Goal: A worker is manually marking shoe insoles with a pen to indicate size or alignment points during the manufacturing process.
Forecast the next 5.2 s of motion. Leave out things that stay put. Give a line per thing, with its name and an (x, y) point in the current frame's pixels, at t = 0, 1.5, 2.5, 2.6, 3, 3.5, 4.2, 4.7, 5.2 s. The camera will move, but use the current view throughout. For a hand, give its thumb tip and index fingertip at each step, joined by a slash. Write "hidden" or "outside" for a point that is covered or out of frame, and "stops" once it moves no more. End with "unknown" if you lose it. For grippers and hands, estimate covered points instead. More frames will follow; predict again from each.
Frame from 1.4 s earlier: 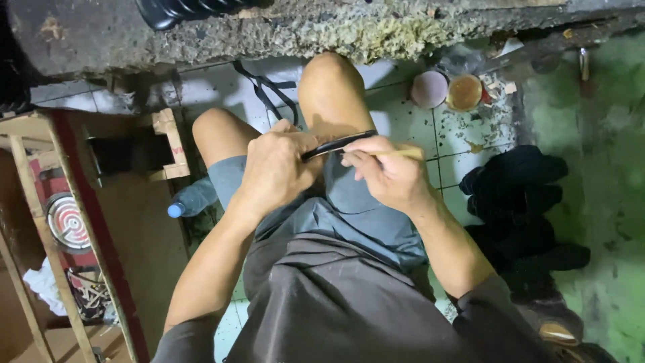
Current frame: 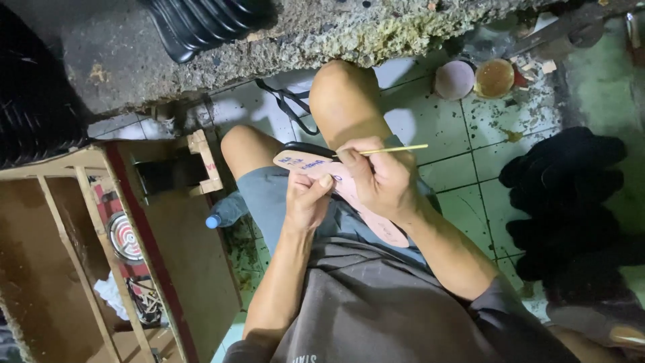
pink insole template with blue writing: (343, 190) (321, 150) (317, 153) (318, 154) (313, 149) (315, 147) (341, 137) (341, 136) (316, 153)
thin yellow pen refill: (386, 150) (446, 144) (373, 116) (385, 105) (377, 182) (371, 178) (356, 182) (356, 182) (385, 170)
black insole: (338, 166) (317, 135) (316, 140) (317, 141) (314, 164) (317, 162) (341, 153) (341, 152) (309, 162)
left hand: (332, 175)/(328, 155) (293, 156)/(277, 149) (296, 156)/(285, 156) (294, 159)/(279, 153) (287, 159)/(277, 155) (287, 158)/(275, 153) (311, 148)/(300, 146) (311, 148)/(299, 148) (307, 150)/(283, 137)
right hand: (349, 144)/(340, 145) (408, 139)/(401, 150) (352, 131)/(358, 142) (359, 118)/(360, 127) (353, 168)/(359, 176) (354, 159)/(359, 172) (334, 166)/(341, 175) (333, 165)/(340, 175) (338, 170)/(339, 141)

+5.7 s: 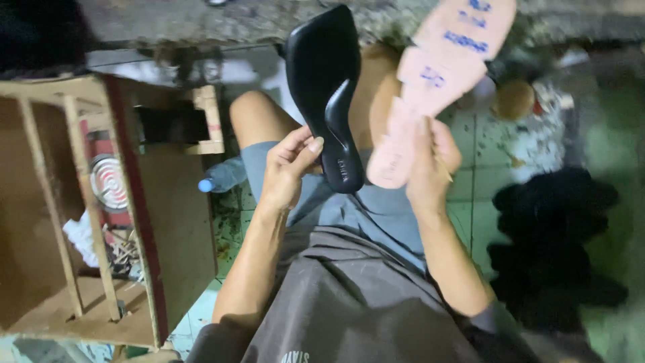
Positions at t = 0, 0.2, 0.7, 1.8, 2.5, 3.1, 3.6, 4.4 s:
pink insole template with blue writing: (431, 89) (412, 89) (403, 104) (397, 104) (390, 118) (361, 133) (360, 132) (370, 132)
thin yellow pen refill: (441, 166) (431, 160) (427, 161) (426, 160) (421, 181) (417, 202) (423, 205) (439, 176)
black insole: (326, 99) (271, 73) outside outside outside outside outside hidden
black insole: hidden hidden hidden outside (358, 119) (367, 140) (364, 138) (366, 124)
left hand: (320, 142)/(321, 127) (261, 117)/(256, 94) outside outside (349, 169)/(353, 143) (353, 116)/(339, 110) (351, 112)/(339, 110) (347, 143)/(343, 146)
right hand: (422, 123)/(412, 120) (413, 124)/(403, 126) (405, 132)/(400, 134) (402, 131)/(400, 128) (389, 137)/(380, 134) (386, 195)/(412, 148) (392, 197)/(427, 158) (415, 166)/(410, 151)

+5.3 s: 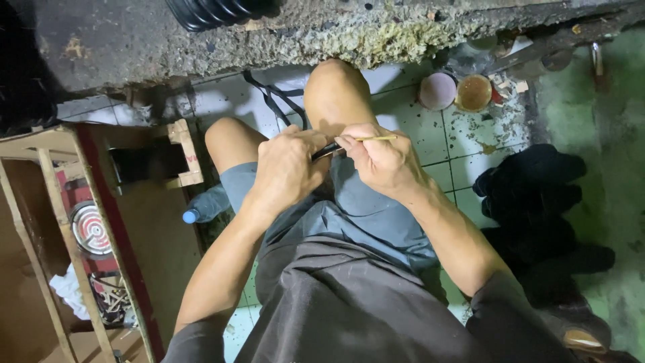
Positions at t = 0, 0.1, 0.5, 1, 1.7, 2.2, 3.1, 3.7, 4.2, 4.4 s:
pink insole template with blue writing: (334, 154) (331, 154) (335, 189) (336, 190) (315, 159) (321, 152) (305, 156) (306, 154) (308, 146) (307, 146)
thin yellow pen refill: (368, 140) (383, 134) (387, 143) (380, 162) (402, 163) (422, 153) (441, 134) (369, 120) (380, 183) (369, 180)
black insole: (326, 150) (326, 149) (330, 162) (323, 158) (321, 143) (321, 165) (306, 142) (307, 142) (310, 162) (311, 162)
left hand: (323, 160)/(316, 166) (324, 163)/(325, 160) (325, 174)/(324, 165) (328, 179)/(328, 170) (296, 144)/(284, 132) (302, 152)/(286, 150) (285, 156)/(267, 144) (287, 157)/(275, 148) (279, 152)/(266, 148) (278, 152)/(266, 149)
right hand: (349, 133)/(345, 138) (357, 131)/(350, 133) (351, 139)/(344, 143) (347, 154)/(342, 151) (373, 145)/(370, 125) (394, 141)/(403, 129) (407, 124)/(404, 117) (350, 126)/(351, 138) (355, 165)/(360, 173) (351, 161)/(355, 171)

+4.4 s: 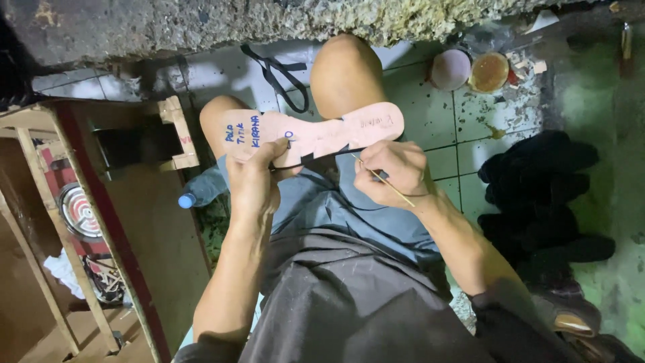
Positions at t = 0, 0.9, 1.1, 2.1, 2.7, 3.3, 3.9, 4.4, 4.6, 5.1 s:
pink insole template with blue writing: (313, 136) (332, 131) (337, 127) (334, 127) (375, 96) (365, 114) (380, 110) (373, 106) stops
thin yellow pen refill: (384, 180) (369, 188) (359, 180) (386, 153) (413, 148) (407, 153) (417, 155) (416, 147) stops
black insole: (319, 154) (335, 151) (339, 147) (298, 131) (261, 106) hidden hidden hidden hidden hidden
left hand: (282, 143)/(268, 139) (300, 137)/(286, 133) (305, 135)/(289, 131) (335, 158)/(304, 118) (269, 142)/(240, 113) outside outside outside outside outside
right hand: (364, 158)/(369, 170) (342, 165)/(351, 178) (333, 161)/(340, 171) (360, 142)/(355, 134) (387, 119)/(382, 119) (379, 134)/(379, 131) (393, 129)/(390, 123) (389, 127)/(386, 119) stops

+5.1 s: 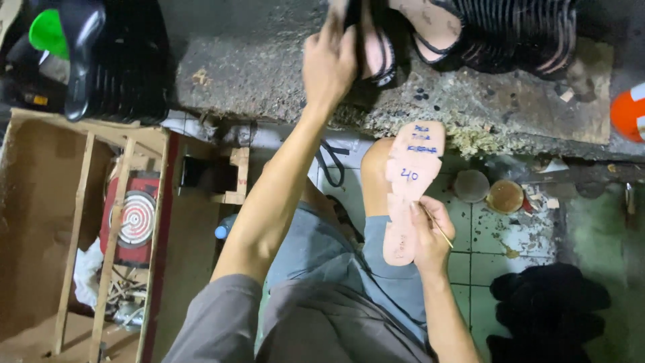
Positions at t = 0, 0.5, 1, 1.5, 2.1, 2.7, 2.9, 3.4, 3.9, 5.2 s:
pink insole template with blue writing: (408, 189) (407, 190) (386, 213) (374, 207) (375, 200) (372, 199) (371, 199) (391, 210) (381, 214) (369, 240)
thin yellow pen refill: (437, 226) (436, 228) (411, 232) (423, 254) (419, 259) (414, 259) (412, 258) (446, 234) (415, 213) (430, 206)
black insole: (348, 20) (286, 96) (379, 218) (381, 210) (379, 206) (376, 206) (375, 205) (391, 204) (377, 210) (370, 211)
small stack of black insoles: (375, 40) (343, 62) stops
left hand: (350, 31)/(332, 9) (281, 140)/(282, 133) (393, 227)/(371, 178) (365, 195)/(359, 180) (365, 183)/(358, 184) (363, 179)/(358, 182) (362, 179)/(357, 181) (368, 212)/(362, 215) (373, 215)/(363, 220) (365, 225)/(362, 213)
right hand: (414, 208)/(416, 199) (410, 208)/(414, 199) (394, 224)/(397, 197) (395, 266)/(425, 231) (395, 255)/(425, 231) (390, 252)/(421, 233) (389, 256)/(419, 231) (414, 222)/(409, 216) (401, 202)/(399, 205) (403, 198)/(398, 207)

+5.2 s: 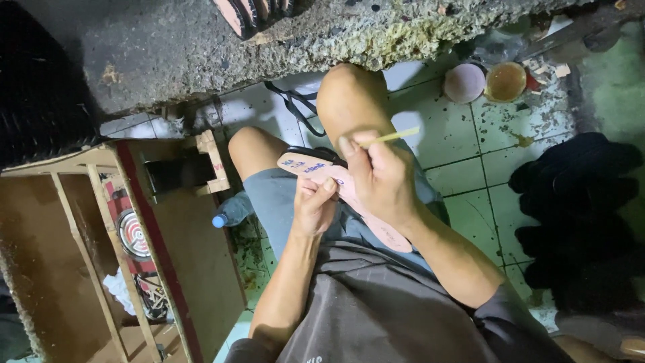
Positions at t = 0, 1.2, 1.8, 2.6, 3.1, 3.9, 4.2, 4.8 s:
pink insole template with blue writing: (346, 192) (326, 155) (325, 164) (323, 153) (323, 150) (347, 140) (350, 141) (339, 116)
thin yellow pen refill: (383, 139) (425, 160) (386, 123) (391, 190) (378, 183) (361, 187) (362, 189) hidden
black insole: (336, 161) (326, 139) (323, 153) (328, 170) (329, 167) (352, 157) (354, 159) (316, 141)
left hand: (337, 177)/(330, 166) (306, 160)/(292, 154) (303, 170)/(293, 159) (297, 161)/(289, 159) (298, 158)/(292, 153) (320, 150)/(311, 150) (321, 152)/(310, 152) (334, 158)/(315, 133)
right hand: (349, 141)/(349, 152) (408, 144)/(408, 127) (362, 137)/(367, 150) (368, 172)/(371, 180) (363, 162)/(368, 174) (342, 166)/(347, 180) (339, 171)/(346, 182) (360, 145)/(364, 128)

